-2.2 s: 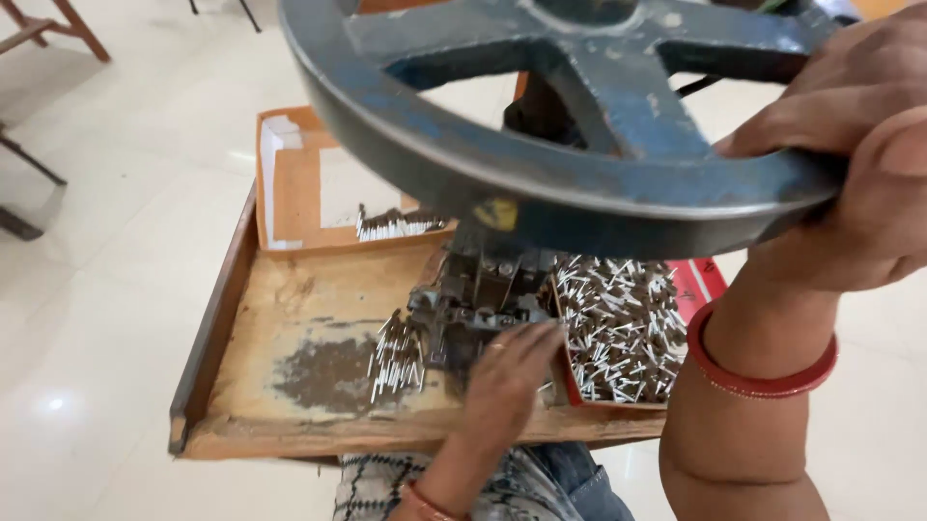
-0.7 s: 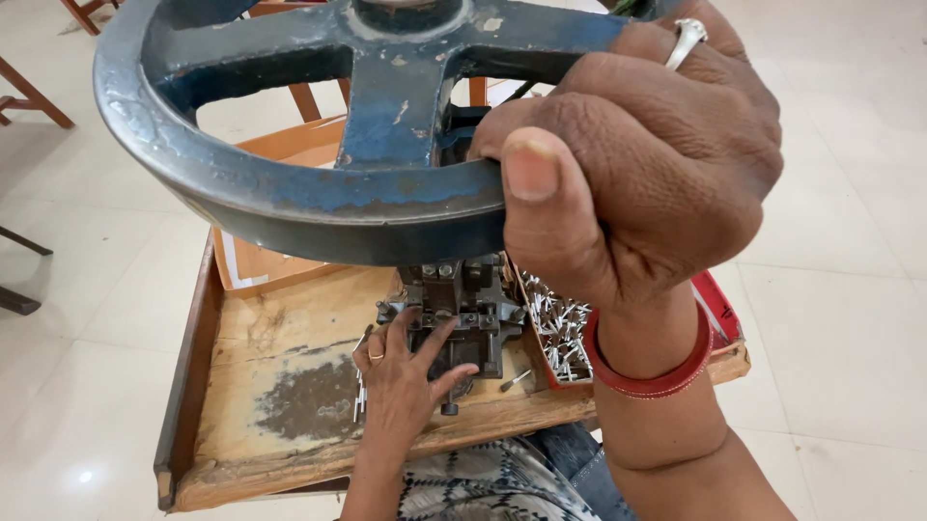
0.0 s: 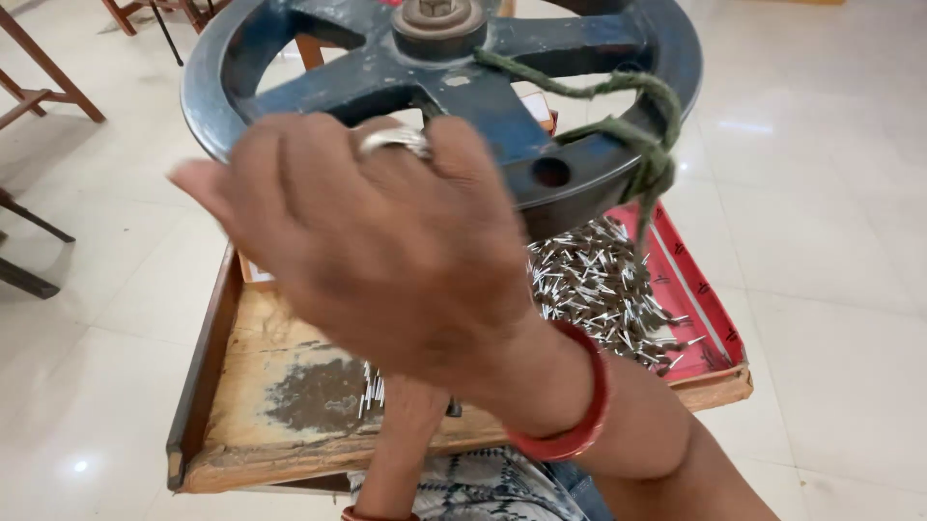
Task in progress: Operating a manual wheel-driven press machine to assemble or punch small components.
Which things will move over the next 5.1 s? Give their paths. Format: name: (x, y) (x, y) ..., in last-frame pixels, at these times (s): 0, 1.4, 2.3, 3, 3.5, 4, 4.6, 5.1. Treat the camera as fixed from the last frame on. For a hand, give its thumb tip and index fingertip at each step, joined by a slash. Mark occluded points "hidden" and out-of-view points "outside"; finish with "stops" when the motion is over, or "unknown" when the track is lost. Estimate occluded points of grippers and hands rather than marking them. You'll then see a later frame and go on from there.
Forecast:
blue metal press flywheel: (437, 61) (507, 35) (515, 45) (508, 36) (486, 50) (478, 52) (504, 54) (516, 54)
small metal pin with brown tip: hidden hidden hidden hidden hidden hidden (372, 332) (459, 324)
left hand: (463, 349)/(456, 313) (466, 330)/(457, 324) (489, 365)/(474, 317) (487, 366)/(465, 321) (482, 341)/(458, 302) (500, 362)/(488, 365) (370, 357)/(361, 349) (468, 340)/(458, 327)
right hand: (234, 167)/(338, 197) (607, 129)/(565, 134) (598, 124)/(561, 133) (594, 130)/(562, 138) (346, 168)/(449, 189) (660, 155)/(595, 136) (618, 144)/(572, 142) (594, 147)/(569, 144)

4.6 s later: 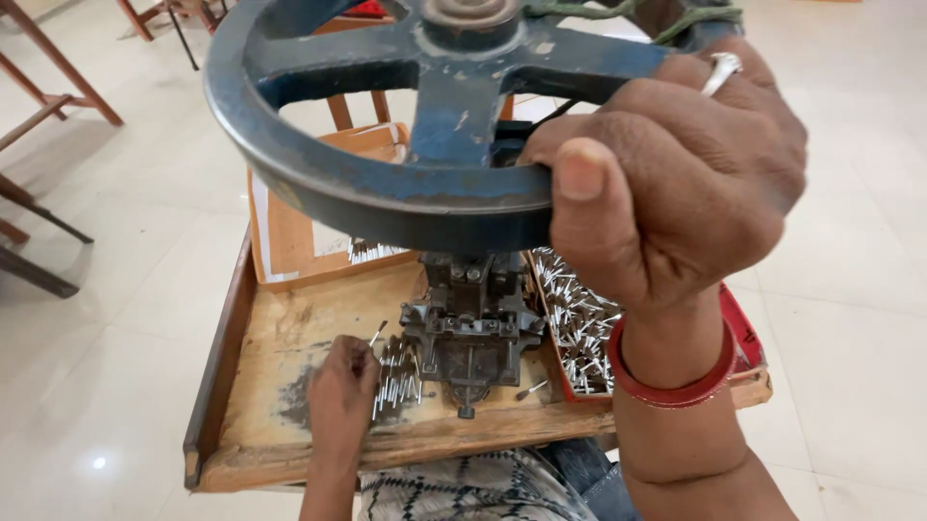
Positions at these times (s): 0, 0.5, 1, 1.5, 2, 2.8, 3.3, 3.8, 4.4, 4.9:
blue metal press flywheel: (469, 55) (479, 54) (483, 55) (479, 53) (443, 48) (477, 59) (491, 45) (481, 28) (453, 30) (440, 60)
small metal pin with brown tip: (377, 334) (462, 324) (463, 321) hidden hidden hidden hidden hidden hidden hidden
small metal pin with brown tip: hidden hidden hidden hidden hidden (419, 339) (462, 318) (460, 312) hidden hidden
left hand: (375, 358)/(366, 351) (471, 340)/(461, 327) (487, 375)/(474, 325) (477, 355)/(467, 329) (507, 342)/(511, 324) (409, 354)/(405, 347) (488, 354)/(458, 319) (489, 365)/(466, 320) (478, 337)/(479, 318) (390, 388)/(372, 391)
right hand: (583, 140)/(547, 140) (560, 143)/(542, 141) (563, 138)/(543, 149) (355, 136)/(427, 191) (649, 129)/(588, 138) (554, 140)/(535, 143) (548, 135)/(530, 143) (559, 133)/(533, 141) (583, 126)/(549, 144) (616, 162)/(565, 148)

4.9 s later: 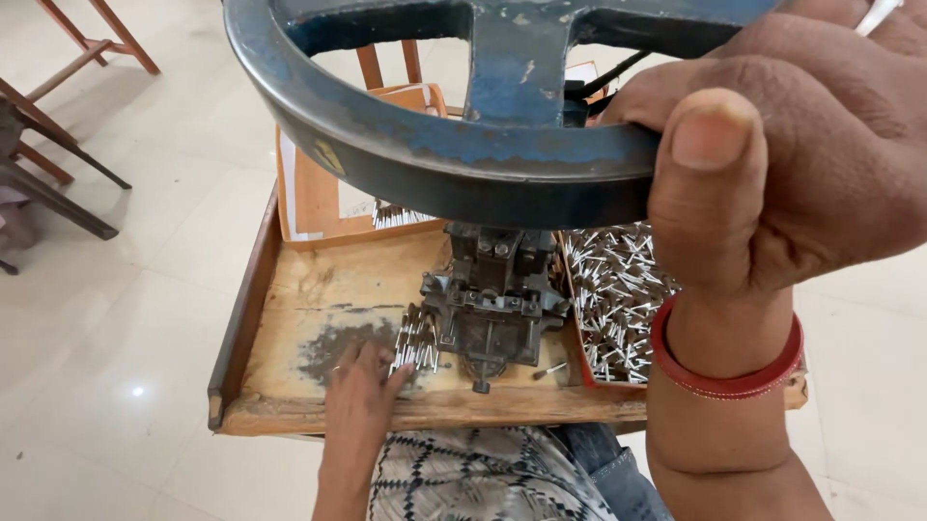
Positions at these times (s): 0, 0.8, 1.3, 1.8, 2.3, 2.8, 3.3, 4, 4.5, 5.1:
blue metal press flywheel: (524, 7) (526, 5) outside outside (527, 18) outside (557, 7) outside outside outside
small metal pin with brown tip: hidden (375, 351) (495, 297) (492, 300) hidden hidden hidden hidden hidden hidden
small metal pin with brown tip: hidden hidden hidden hidden hidden hidden (418, 324) (493, 299) (494, 299) hidden
left hand: (413, 362)/(395, 363) (365, 362)/(359, 357) (500, 312)/(491, 306) (511, 353)/(499, 306) (507, 330)/(501, 303) (505, 337)/(493, 346) (417, 343)/(409, 332) (519, 355)/(496, 303) (508, 342)/(499, 304) (541, 323)/(553, 305)
right hand: (729, 138)/(649, 121) (694, 117)/(637, 107) (679, 100)/(634, 106) (657, 103)/(624, 107) (368, 177)/(458, 175) (739, 142)/(650, 114) (711, 139)/(651, 120) (697, 117)/(643, 105) (592, 103)/(601, 143) (778, 134)/(668, 118)

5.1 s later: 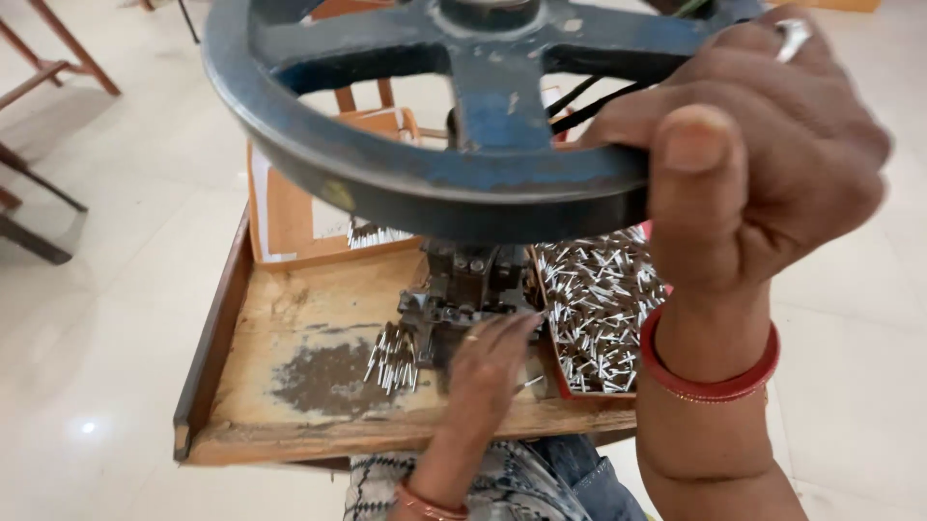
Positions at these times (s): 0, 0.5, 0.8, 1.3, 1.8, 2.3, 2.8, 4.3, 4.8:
blue metal press flywheel: (488, 29) (492, 37) (535, 36) (547, 33) (537, 49) (492, 25) (520, 34) (559, 18) (482, 41)
small metal pin with brown tip: hidden (372, 359) (461, 330) (471, 312) hidden hidden hidden hidden hidden
small metal pin with brown tip: hidden hidden hidden hidden hidden hidden (383, 344) (474, 310) hidden
left hand: (518, 333)/(530, 315) (366, 373)/(358, 369) (454, 344)/(446, 334) (502, 361)/(477, 311) (489, 356)/(472, 312) (514, 332)/(525, 315) (375, 354)/(366, 350) (496, 366)/(480, 317) (479, 336)/(477, 317)
right hand: (702, 149)/(618, 137) (626, 153)/(574, 127) (632, 146)/(587, 128) (631, 132)/(587, 123) (319, 130)/(412, 177) (693, 131)/(614, 127) (586, 142)/(567, 131) (588, 146)/(575, 150) (491, 149)/(510, 159)

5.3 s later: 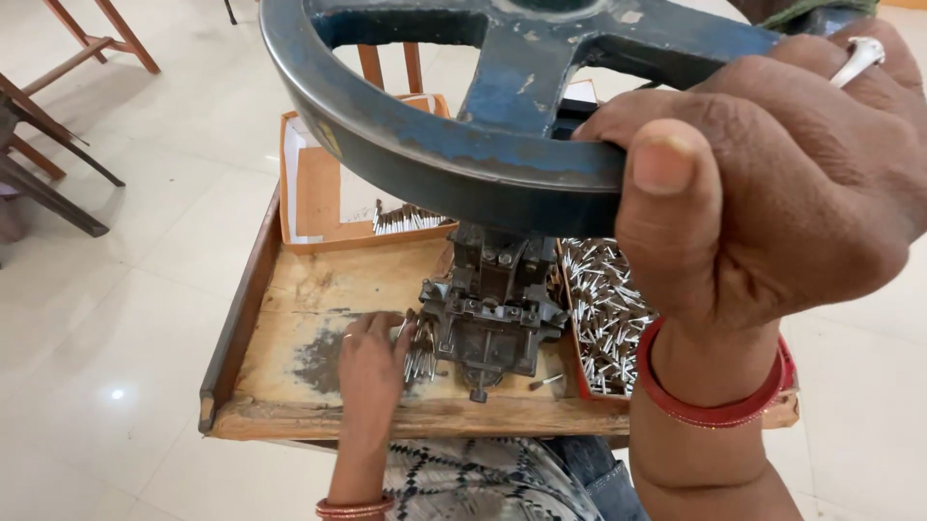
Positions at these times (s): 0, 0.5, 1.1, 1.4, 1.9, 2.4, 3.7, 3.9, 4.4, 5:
blue metal press flywheel: (547, 14) (557, 17) (590, 21) (620, 20) (584, 11) (556, 24) (610, 15) (615, 21) (554, 32) (533, 13)
small metal pin with brown tip: hidden (377, 322) (497, 315) hidden hidden hidden hidden hidden hidden hidden
small metal pin with brown tip: hidden hidden (392, 352) (392, 352) (392, 352) (392, 352) (514, 309) (516, 303) hidden hidden
left hand: (414, 325)/(404, 328) (365, 335)/(361, 325) (490, 329)/(484, 322) (515, 339)/(490, 309) (508, 363)/(492, 321) (511, 333)/(514, 317) (504, 326)/(485, 315) (516, 353)/(491, 310) (501, 358)/(490, 328) (559, 343)/(551, 328)
right hand: (664, 141)/(622, 118) (657, 149)/(613, 113) (644, 130)/(613, 130) (633, 138)/(617, 125) (483, 133)/(538, 162) (697, 153)/(643, 137) (653, 140)/(624, 130) (638, 147)/(622, 134) (325, 132)/(427, 164) (743, 149)/(646, 126)

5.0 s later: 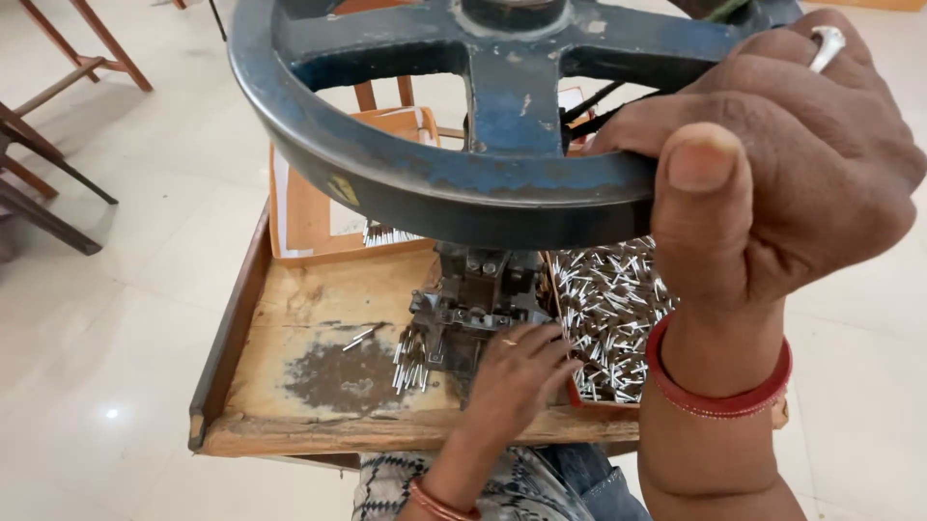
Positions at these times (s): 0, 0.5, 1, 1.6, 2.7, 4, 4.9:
blue metal press flywheel: (513, 29) (530, 28) (533, 30) (562, 30) (518, 31) (581, 28) (531, 46)
small metal pin with brown tip: (356, 343) (368, 340) (379, 337) (476, 316) hidden hidden hidden
small metal pin with brown tip: (366, 331) (366, 331) (366, 331) (366, 331) (366, 331) (484, 315) hidden
left hand: (554, 349)/(545, 334) (362, 352)/(357, 346) (377, 352)/(370, 347) (507, 354)/(476, 316) (497, 340)/(505, 325) (510, 357)/(475, 318) (491, 346)/(488, 321)
right hand: (724, 159)/(630, 136) (659, 161)/(602, 122) (635, 147)/(594, 135) (634, 137)/(598, 137) (706, 154)/(627, 143) (606, 156)/(589, 150) (521, 174)/(534, 183)

